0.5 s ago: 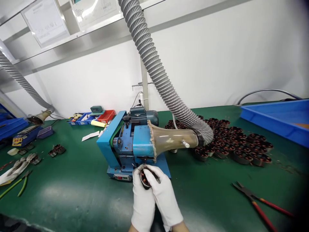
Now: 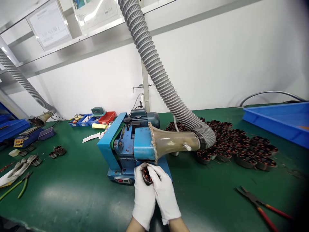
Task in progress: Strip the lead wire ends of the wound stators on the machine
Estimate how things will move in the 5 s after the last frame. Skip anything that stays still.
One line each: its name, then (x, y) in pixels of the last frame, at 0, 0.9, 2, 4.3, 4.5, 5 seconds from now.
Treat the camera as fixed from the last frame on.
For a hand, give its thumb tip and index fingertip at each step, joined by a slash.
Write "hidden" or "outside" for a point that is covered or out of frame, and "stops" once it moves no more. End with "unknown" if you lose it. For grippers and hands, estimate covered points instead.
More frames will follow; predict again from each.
copper-wound stator: (148, 175) (146, 204) (147, 175) hidden hidden hidden
copper-wound stator: hidden hidden hidden (104, 197) (113, 212) (122, 223)
right hand: (150, 170)/(145, 169) (170, 204)/(155, 200) (147, 167)/(145, 165) unknown

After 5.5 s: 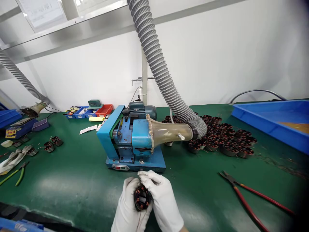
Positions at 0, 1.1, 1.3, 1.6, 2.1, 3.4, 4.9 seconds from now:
copper-wound stator: (142, 197) (143, 159) (143, 159) (143, 170) (143, 158) (147, 203) (142, 170)
left hand: (145, 196)/(140, 179) (150, 161)/(144, 151) (149, 159)/(143, 150) (150, 170)/(143, 159) (150, 159)/(143, 150) (155, 210)/(145, 183) (146, 170)/(140, 160)
right hand: (140, 172)/(140, 173) (147, 153)/(143, 152) (146, 152)/(142, 152) (146, 162)/(142, 160) (147, 151)/(143, 151) (175, 165)/(169, 169) (146, 161)/(140, 160)

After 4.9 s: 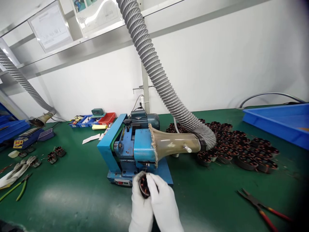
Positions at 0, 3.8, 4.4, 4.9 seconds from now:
copper-wound stator: hidden (98, 185) (109, 210) (132, 228)
bunch of copper-wound stators: hidden (93, 172) (91, 180) (91, 180)
left hand: (150, 187)/(143, 174) (96, 183)/(98, 173) (107, 221)/(112, 212) outside/(113, 204)

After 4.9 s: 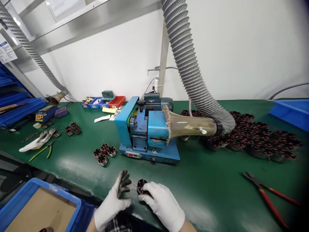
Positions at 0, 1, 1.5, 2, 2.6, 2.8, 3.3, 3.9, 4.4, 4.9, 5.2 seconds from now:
copper-wound stator: (142, 188) (158, 191) (160, 152) (163, 166) (161, 177) (160, 182) (162, 174) (159, 153) (161, 177) (164, 181) (159, 186)
left hand: (129, 203)/(125, 171) (162, 197)/(157, 174) (156, 152)/(156, 146) unknown
right hand: (143, 196)/(142, 194) (183, 156)/(179, 154) (156, 149)/(157, 144) (159, 164)/(160, 155) (168, 168)/(168, 173) (184, 160)/(177, 161) (175, 152)/(170, 151) (161, 145)/(156, 144) (163, 166)/(162, 172) (164, 168)/(161, 169) (180, 156)/(173, 157)

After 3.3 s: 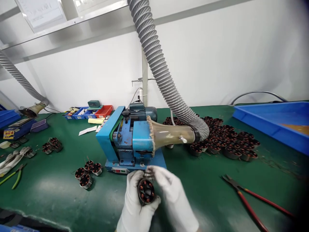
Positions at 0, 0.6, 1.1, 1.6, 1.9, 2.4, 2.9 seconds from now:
copper-wound stator: (146, 191) (144, 165) (145, 194) (146, 203) (143, 206) (145, 193) (143, 165)
left hand: (149, 197)/(143, 177) (147, 166)/(142, 156) (150, 199)/(143, 180) unknown
right hand: (156, 165)/(153, 164) (144, 157)/(141, 156) (146, 182)/(146, 189) (145, 188)/(143, 187) (160, 172)/(154, 172) (158, 165)/(154, 163) (144, 158)/(140, 157)

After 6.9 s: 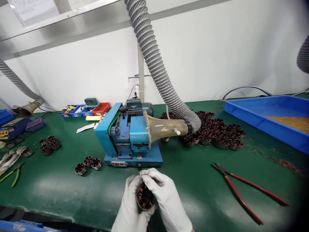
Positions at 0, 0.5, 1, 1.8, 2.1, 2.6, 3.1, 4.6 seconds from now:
copper-wound stator: (145, 197) (144, 172) (142, 154) (141, 187) (145, 196) (143, 187) (141, 161) (141, 157)
left hand: (147, 202)/(140, 177) (146, 174)/(141, 162) (145, 156)/(141, 147) (146, 192)/(136, 164) (148, 202)/(145, 179) (147, 187)/(137, 173) (145, 160)/(138, 152) (147, 158)/(139, 151)
right hand: (140, 178)/(141, 182) (143, 165)/(142, 160) (144, 149)/(140, 148) (158, 182)/(148, 178) (165, 167)/(161, 170) (164, 153)/(159, 154) (141, 153)/(141, 153) (144, 152)/(141, 154)

